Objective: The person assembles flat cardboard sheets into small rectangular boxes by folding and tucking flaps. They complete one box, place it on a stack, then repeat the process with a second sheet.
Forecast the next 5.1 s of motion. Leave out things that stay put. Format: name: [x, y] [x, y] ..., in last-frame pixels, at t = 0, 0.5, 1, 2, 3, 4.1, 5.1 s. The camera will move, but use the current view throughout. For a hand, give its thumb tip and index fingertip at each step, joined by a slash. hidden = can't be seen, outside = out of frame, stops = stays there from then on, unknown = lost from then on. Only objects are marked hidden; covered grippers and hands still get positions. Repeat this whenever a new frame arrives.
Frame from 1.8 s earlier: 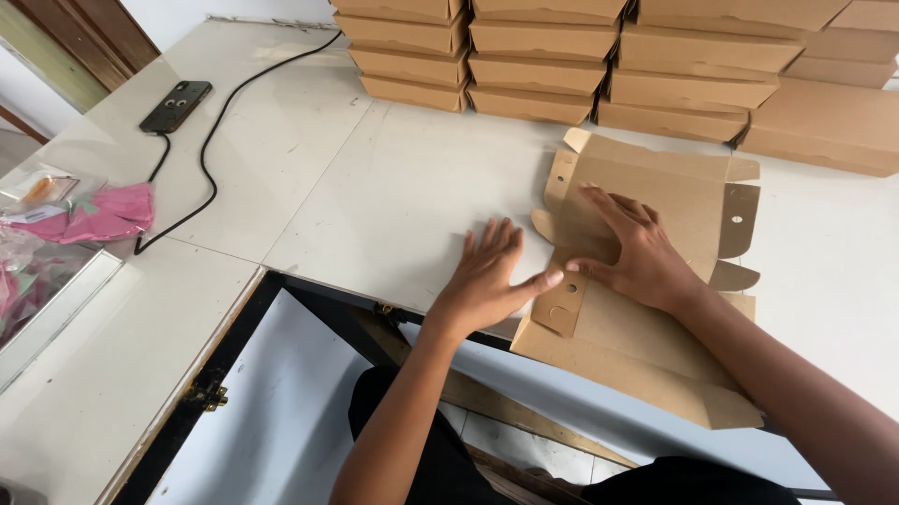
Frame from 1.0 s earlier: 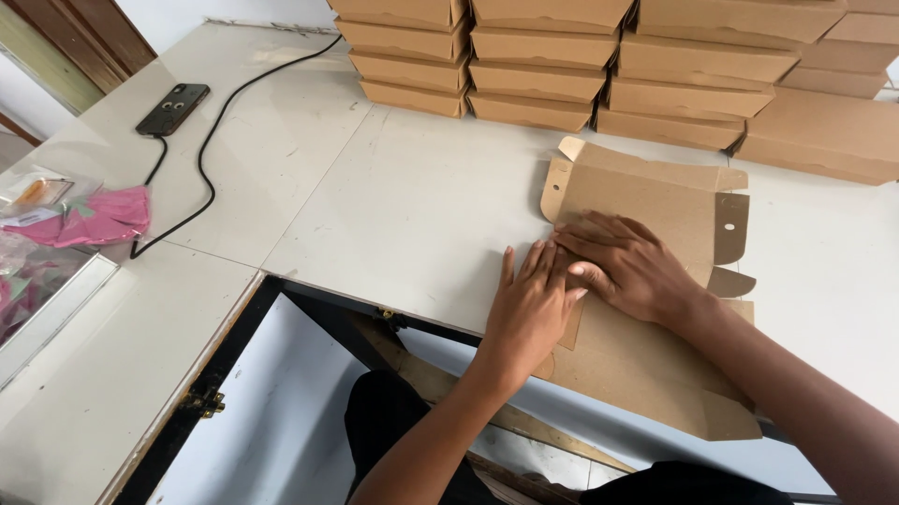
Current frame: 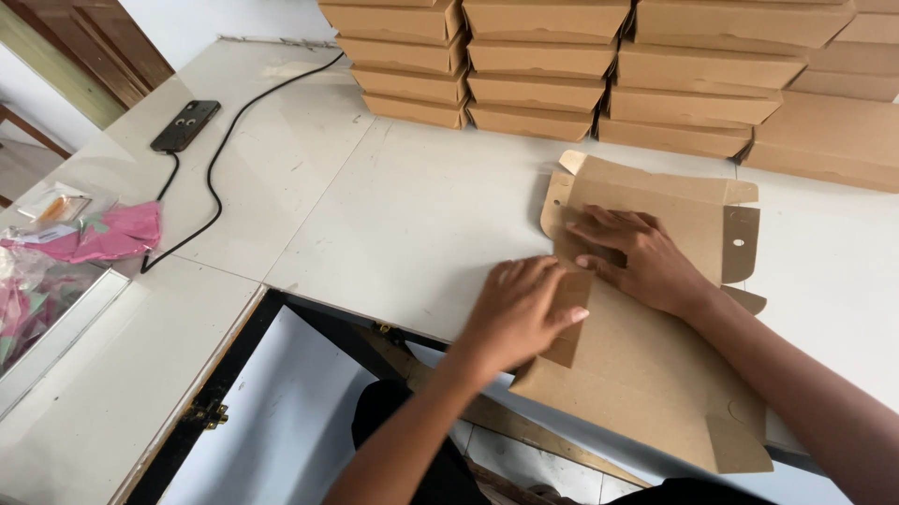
brown cardboard box blank: [646, 306] [654, 312] [650, 309] [653, 314] [653, 317] [653, 319] [646, 328]
left hand: [584, 305]/[566, 270] [586, 238]/[580, 221] [592, 254]/[581, 240] [594, 261]/[576, 250] [578, 203]/[593, 173] [634, 196]/[610, 183] [700, 209]/[685, 206]
right hand: [575, 263]/[568, 224] [583, 272]/[609, 180] [594, 243]/[566, 213] [584, 217]/[575, 194] [606, 217]/[596, 192] [739, 221]/[749, 177] [706, 224]/[710, 217]

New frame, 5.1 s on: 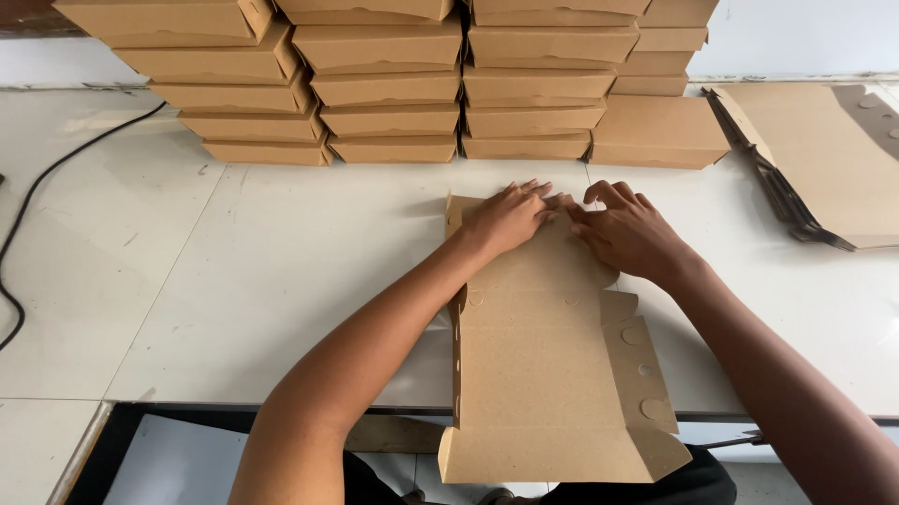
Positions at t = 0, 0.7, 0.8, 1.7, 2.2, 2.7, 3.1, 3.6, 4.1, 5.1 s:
brown cardboard box blank: [545, 331] [542, 321] [540, 322] [538, 320] [532, 323] [538, 324] [537, 328] [532, 328] [532, 316] [511, 319]
left hand: [564, 214]/[552, 211] [530, 203]/[533, 199] [529, 203]/[531, 200] [534, 208]/[532, 199] [534, 212]/[534, 202] [543, 212]/[548, 204] [566, 256]/[573, 240] [567, 286]/[569, 241] [553, 273]/[561, 226] [572, 301]/[580, 267]
right hand: [571, 227]/[574, 218] [569, 223]/[560, 199] [562, 228]/[552, 214] [560, 243]/[552, 230] [574, 297]/[573, 268] [597, 290]/[589, 251] [578, 291]/[580, 261] [586, 327]/[578, 289] [626, 354]/[636, 283] [575, 346]/[575, 300]

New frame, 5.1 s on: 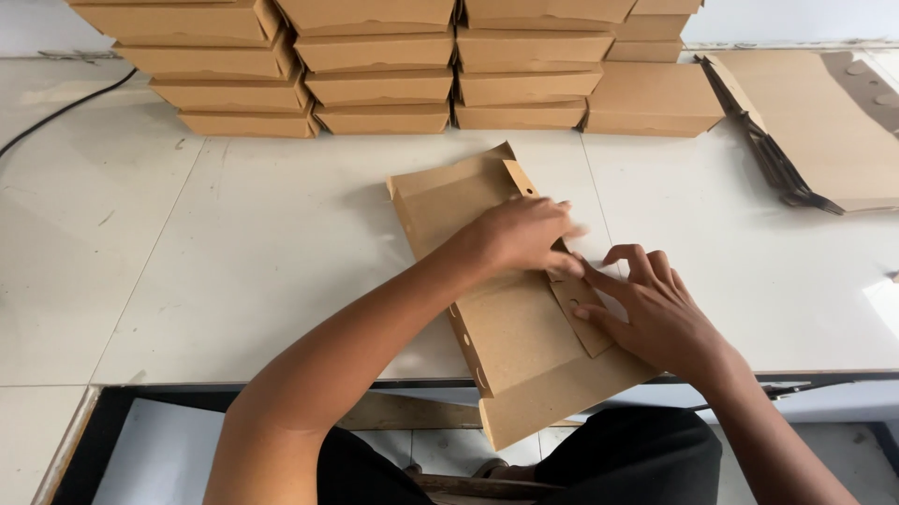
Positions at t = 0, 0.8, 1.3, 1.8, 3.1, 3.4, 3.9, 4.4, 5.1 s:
brown cardboard box blank: [513, 288] [510, 291] [506, 283] [507, 286] [511, 293] [511, 264] [502, 251] [502, 258] [494, 261]
left hand: [573, 268]/[580, 234] [550, 287]/[568, 237] [551, 278]/[569, 229] [556, 278]/[569, 230] [476, 433]/[476, 391] [462, 383]/[478, 339] [434, 325]/[445, 308] [417, 310]/[431, 295] [423, 321]/[413, 297]
right hand: [578, 311]/[576, 266] [651, 387]/[622, 334] [612, 400]/[613, 364] [637, 380]/[632, 387] [642, 356]/[608, 316] [613, 304]/[610, 307] [595, 281]/[581, 280] [444, 342]/[427, 323] [449, 326]/[435, 315]

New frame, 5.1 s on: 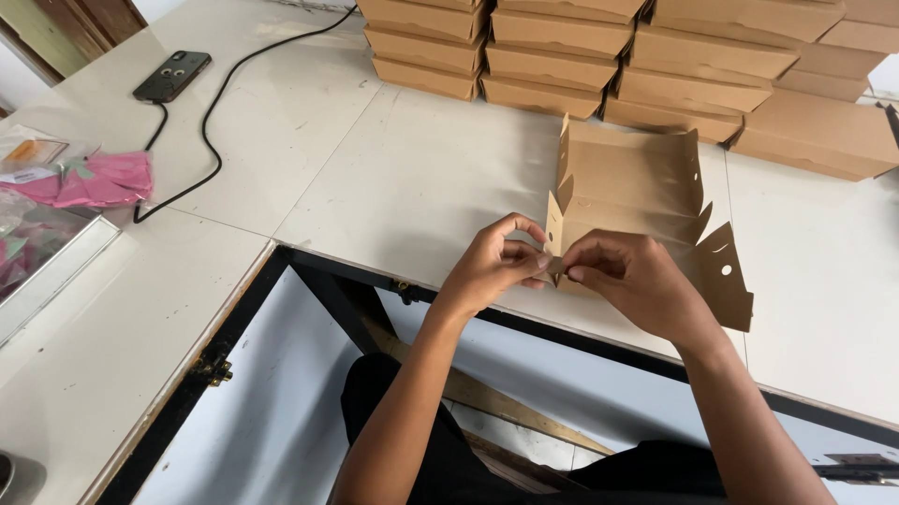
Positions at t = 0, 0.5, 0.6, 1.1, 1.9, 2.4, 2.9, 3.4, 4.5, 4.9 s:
brown cardboard box blank: [635, 224] [630, 220] [626, 222] [625, 224] [636, 225] [628, 230] [633, 233] [641, 232] [631, 247] [638, 273]
left hand: [552, 260]/[545, 241] [547, 269]/[542, 246] [549, 273]/[543, 248] [547, 264]/[540, 246] [551, 266]/[545, 238] [546, 260]/[534, 234] [544, 261]/[536, 243] [562, 258]/[553, 243] [677, 350]/[680, 339] [665, 378]/[667, 378]
right hand: [573, 272]/[562, 260] [564, 281]/[553, 258] [562, 284]/[554, 263] [557, 283]/[548, 262] [559, 286]/[543, 251] [557, 289]/[540, 256] [560, 293]/[554, 267] [552, 284]/[553, 262] [685, 358]/[707, 319] [665, 388]/[693, 366]

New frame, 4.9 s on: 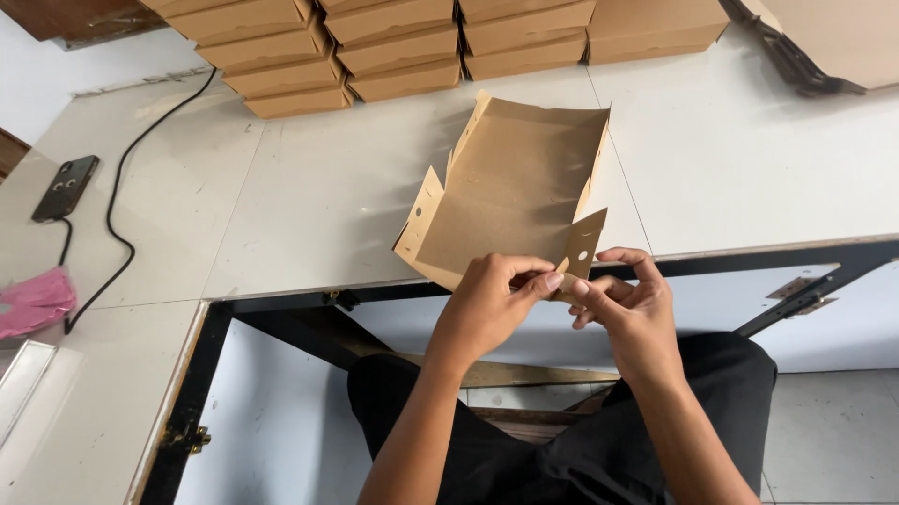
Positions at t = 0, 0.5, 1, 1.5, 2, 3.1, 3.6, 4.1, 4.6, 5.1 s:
brown cardboard box blank: [511, 196] [521, 201] [513, 196] [490, 198] [514, 181] [573, 184] [576, 150] [570, 153] [559, 150] [558, 155]
left hand: [554, 275]/[562, 276] [552, 277]/[567, 275] [564, 285]/[580, 272] [443, 217]/[408, 212] [437, 223]/[443, 222] [475, 199]/[482, 199] [485, 201]/[486, 210] [481, 202]/[478, 212] stops
right hand: [577, 287]/[598, 259] [579, 287]/[601, 262] [568, 274]/[586, 253] [549, 194]/[539, 162] [445, 178]/[452, 183] [490, 195]/[482, 179] [503, 184]/[502, 147] [490, 191]/[487, 160] [488, 198]/[495, 172] [498, 195]/[497, 183]

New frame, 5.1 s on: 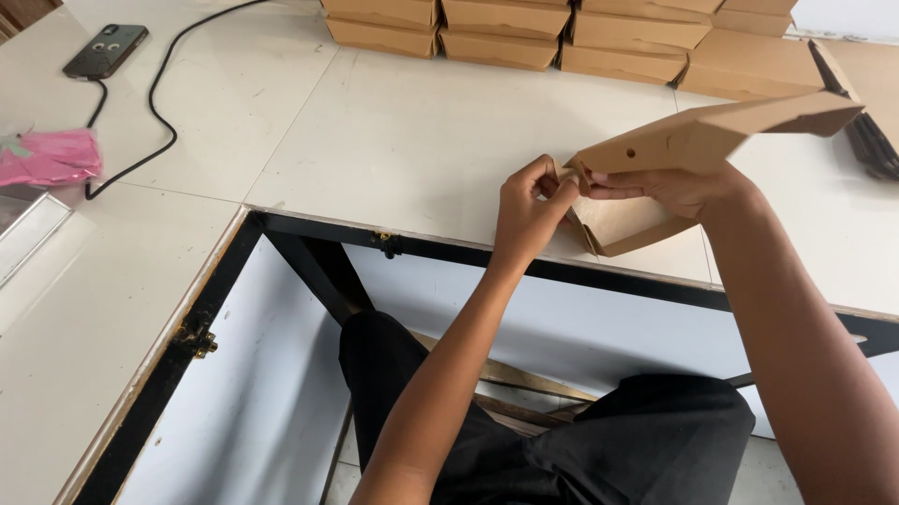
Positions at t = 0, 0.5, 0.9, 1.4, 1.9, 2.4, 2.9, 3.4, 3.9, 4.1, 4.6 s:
brown cardboard box blank: [671, 161] [669, 147] [656, 156] [601, 121] [623, 130] [581, 182] [588, 177] [583, 179] [586, 187] [586, 179] [601, 183]
left hand: [572, 184]/[564, 197] [579, 165]/[578, 197] [586, 167]/[548, 179] [552, 115]/[540, 112] [574, 116]/[569, 107] [682, 193]/[667, 191] [629, 209]/[621, 205] [568, 236]/[565, 231] [562, 242]/[562, 235] [560, 241]/[561, 234] [607, 223]/[608, 212]
right hand: [590, 186]/[589, 174] [578, 180]/[576, 169] [574, 190]/[573, 180] [646, 176]/[652, 173] [717, 153]/[704, 161] [726, 194]/[741, 155] [718, 204]/[757, 178] [728, 192]/[746, 194] [730, 192]/[747, 201] [726, 193]/[741, 203] [712, 195]/[726, 202]

